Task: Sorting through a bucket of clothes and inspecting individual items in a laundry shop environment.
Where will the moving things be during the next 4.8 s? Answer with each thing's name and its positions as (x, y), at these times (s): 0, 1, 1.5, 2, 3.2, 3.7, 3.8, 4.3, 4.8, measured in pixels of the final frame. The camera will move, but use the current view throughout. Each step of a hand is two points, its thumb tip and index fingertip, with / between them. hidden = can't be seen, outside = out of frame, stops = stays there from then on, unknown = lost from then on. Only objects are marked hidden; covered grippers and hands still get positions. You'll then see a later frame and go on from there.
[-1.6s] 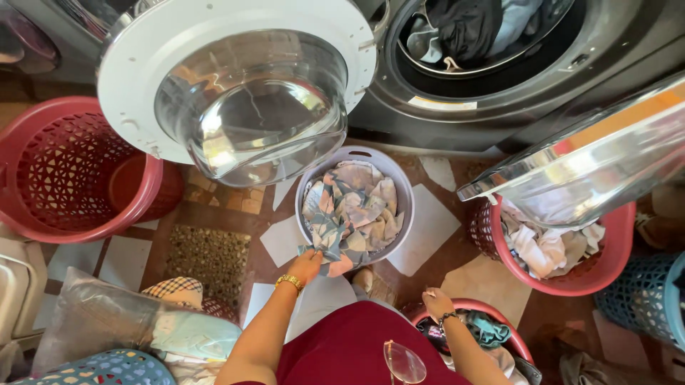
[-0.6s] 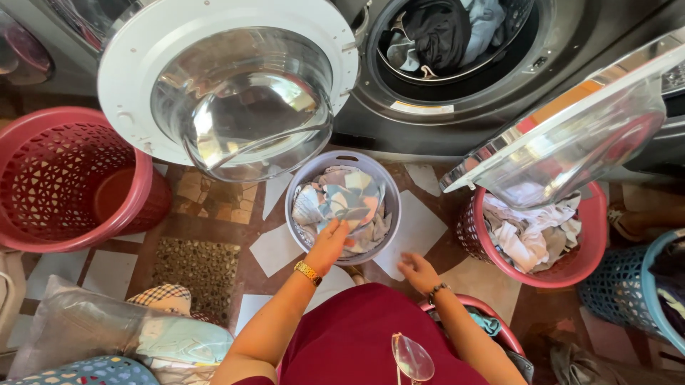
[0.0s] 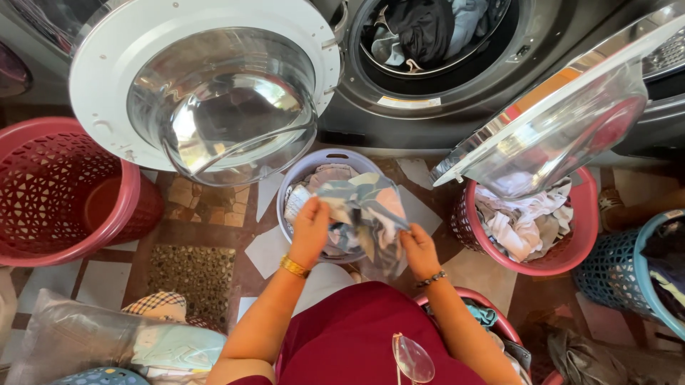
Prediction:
blue, pink and white geometric-print cloth: (369, 214) (342, 218) (342, 229) (359, 226) (393, 203) (405, 166) (421, 118) hidden hidden
left hand: (323, 204)/(328, 208) (324, 220)/(322, 218) (315, 229)/(327, 226) (330, 218)/(321, 212) (316, 207)/(319, 211) (308, 212)/(313, 214) (307, 212)/(312, 214) (315, 213)/(316, 215) (295, 240)/(297, 243)
right hand: (404, 233)/(399, 229) (366, 249)/(365, 231) (358, 249)/(358, 227) (367, 243)/(368, 222) (401, 192)/(388, 207) (420, 143)/(407, 139) (434, 110)/(419, 104) (378, 142)/(377, 144) (379, 275)/(384, 271)

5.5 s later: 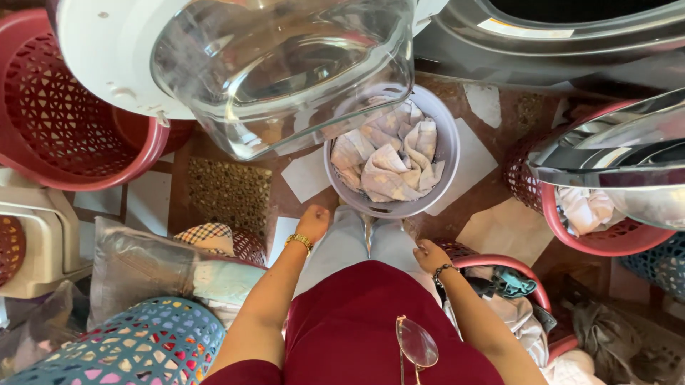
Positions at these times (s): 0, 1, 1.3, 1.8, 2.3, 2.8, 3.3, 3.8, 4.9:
grey quilted cloth with yellow crosses: (394, 158) (394, 158) (396, 148) (395, 155) (382, 175) (356, 164) (395, 180) (406, 184) (472, 241)
left hand: (329, 213)/(326, 214) (384, 170)/(386, 169) (377, 176)/(378, 168) (385, 175)/(378, 173) (333, 211)/(340, 210) (268, 234)/(277, 241) (426, 256)/(425, 244) (383, 231)/(384, 224) (367, 254)/(373, 213)
right hand: (414, 250)/(418, 244) (424, 272)/(423, 258) (425, 279)/(421, 265) (424, 286)/(421, 265) (421, 269)/(419, 256) (433, 264)/(433, 250) (418, 248)/(421, 214) (452, 222)/(466, 218) (567, 354)/(552, 333)

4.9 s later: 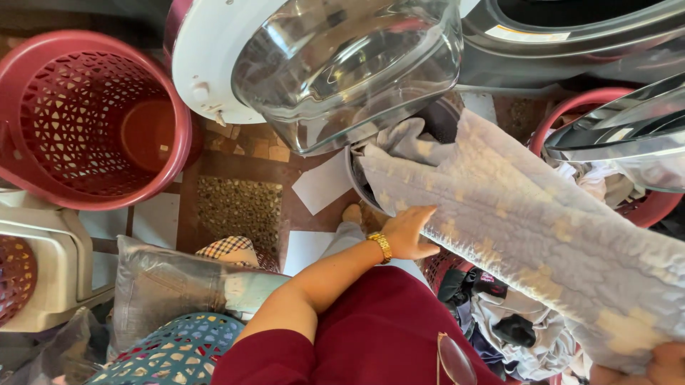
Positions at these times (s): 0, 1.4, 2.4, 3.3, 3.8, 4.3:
grey quilted cloth with yellow crosses: (524, 230) (497, 180) (523, 162) (482, 144) (477, 142) (473, 158)
left hand: (433, 248)/(433, 206) (477, 206)/(468, 194) (480, 198)/(471, 216) (429, 191)/(414, 162) (481, 158)/(469, 153) (453, 246)/(415, 188)
right hand: (663, 324)/(634, 309) (492, 236)/(557, 193) (509, 249)/(567, 180) (546, 180)/(550, 135) (452, 223)/(500, 189) (498, 184)/(501, 177)

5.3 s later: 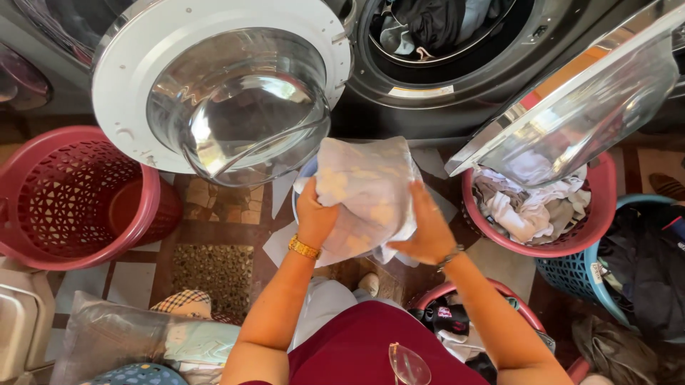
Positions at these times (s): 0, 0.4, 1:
grey quilted cloth with yellow crosses: (364, 198) (374, 171) (417, 119)
left hand: (340, 194)/(331, 183) (389, 220)/(372, 171) (377, 201)/(317, 164)
right hand: (388, 242)/(414, 178) (391, 196)/(401, 177) (450, 148)/(465, 129)

